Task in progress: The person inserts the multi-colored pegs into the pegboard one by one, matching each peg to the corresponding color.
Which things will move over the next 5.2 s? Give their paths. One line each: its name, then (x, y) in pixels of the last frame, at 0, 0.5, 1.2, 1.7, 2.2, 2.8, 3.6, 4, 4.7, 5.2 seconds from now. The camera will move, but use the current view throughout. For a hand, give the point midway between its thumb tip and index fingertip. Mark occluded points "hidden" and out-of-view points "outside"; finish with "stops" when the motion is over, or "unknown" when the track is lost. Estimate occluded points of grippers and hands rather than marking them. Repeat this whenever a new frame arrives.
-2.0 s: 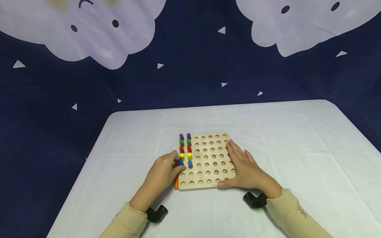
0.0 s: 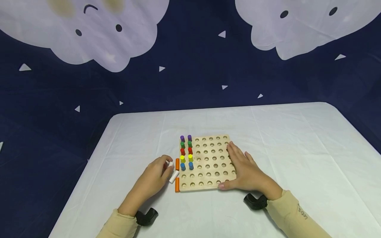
white peg: (170, 165) (178, 168) (182, 172) stops
white peg: (174, 177) (174, 177) (174, 177) (174, 177) (174, 177) (174, 175) (179, 168) (186, 169) stops
left hand: (173, 166) (180, 169) (184, 174) (185, 176) (174, 172) (174, 177) (183, 169) (189, 172) (192, 175) (191, 172)

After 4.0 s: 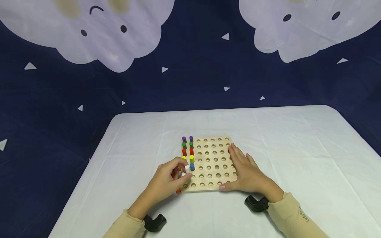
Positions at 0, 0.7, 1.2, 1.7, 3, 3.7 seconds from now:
left hand: (191, 173) (193, 176) (192, 173) (192, 172) (176, 166) (181, 183)

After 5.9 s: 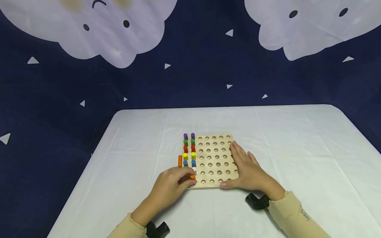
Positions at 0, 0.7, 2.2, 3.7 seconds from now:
orange peg: (180, 161) (180, 161) (178, 162) (185, 181)
left hand: (196, 179) (197, 183) (181, 164) (188, 184)

